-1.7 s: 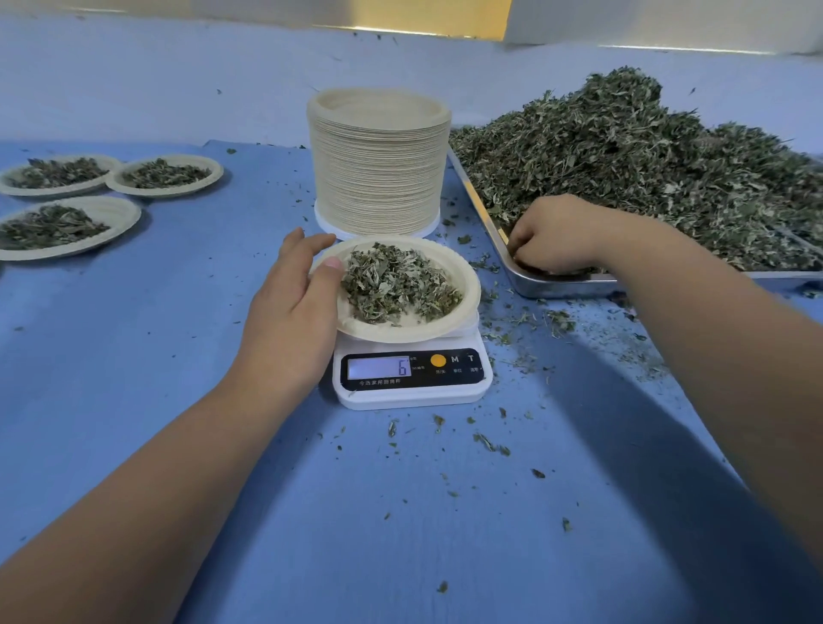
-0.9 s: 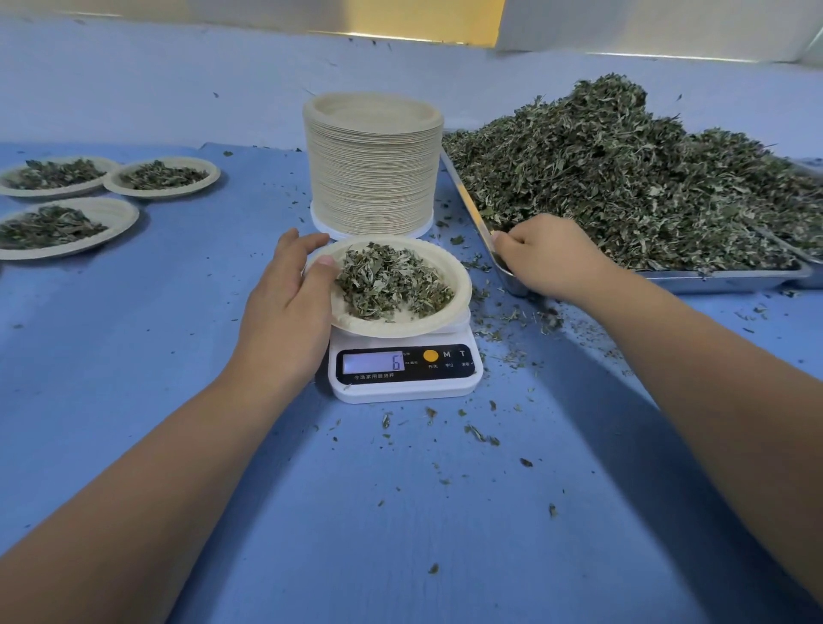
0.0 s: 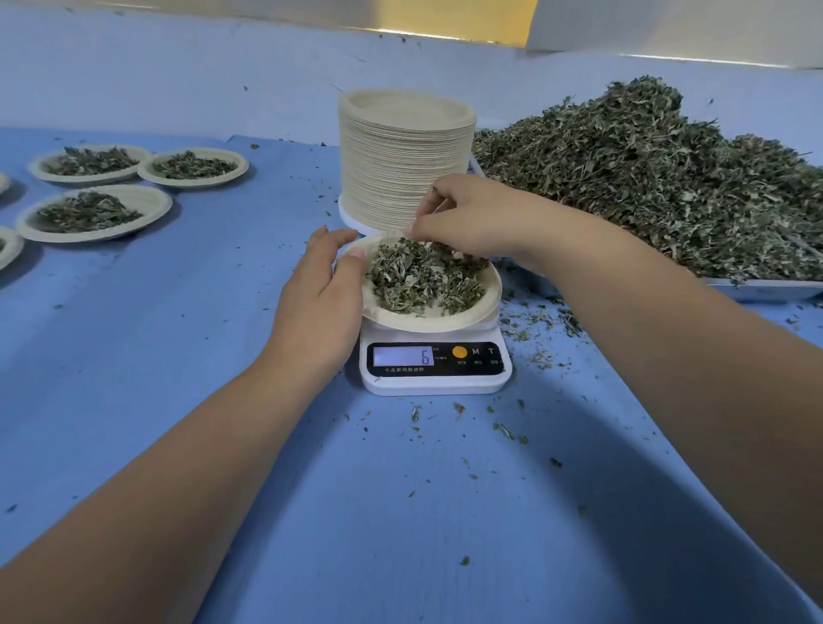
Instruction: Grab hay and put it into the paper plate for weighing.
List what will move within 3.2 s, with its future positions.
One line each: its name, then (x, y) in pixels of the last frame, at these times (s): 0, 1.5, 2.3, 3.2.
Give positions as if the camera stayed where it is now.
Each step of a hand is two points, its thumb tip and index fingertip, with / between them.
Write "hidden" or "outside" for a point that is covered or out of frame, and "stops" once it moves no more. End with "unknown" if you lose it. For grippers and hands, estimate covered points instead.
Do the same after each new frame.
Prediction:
paper plate: (422, 283) (422, 283) (417, 280) (472, 273)
left hand: (350, 248)/(361, 226) (349, 250)/(362, 228) (351, 248)/(341, 238) (389, 260)/(393, 215)
right hand: (401, 226)/(416, 224) (507, 236)/(491, 229) (482, 260)/(487, 278) (547, 275)/(560, 254)

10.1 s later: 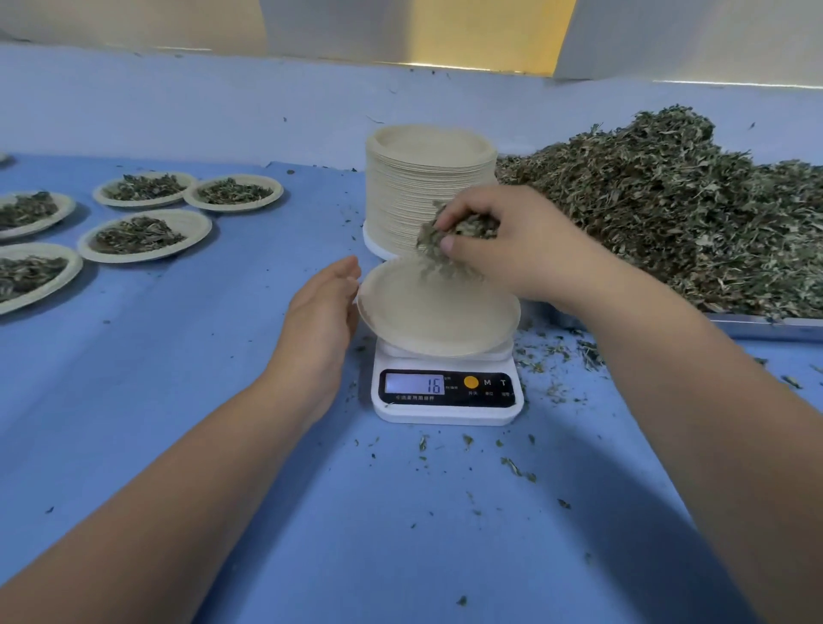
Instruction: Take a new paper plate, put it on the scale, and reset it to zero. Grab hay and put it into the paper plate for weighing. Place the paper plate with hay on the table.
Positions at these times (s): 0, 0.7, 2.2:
paper plate: (438, 306) (438, 306) (294, 280)
handful of hay: (453, 237) (441, 295) (302, 274)
left hand: (353, 282)/(358, 260) (363, 286)/(366, 263) (223, 277)/(233, 235)
right hand: (443, 237)/(435, 228) (531, 267)/(547, 277) (361, 314)/(346, 302)

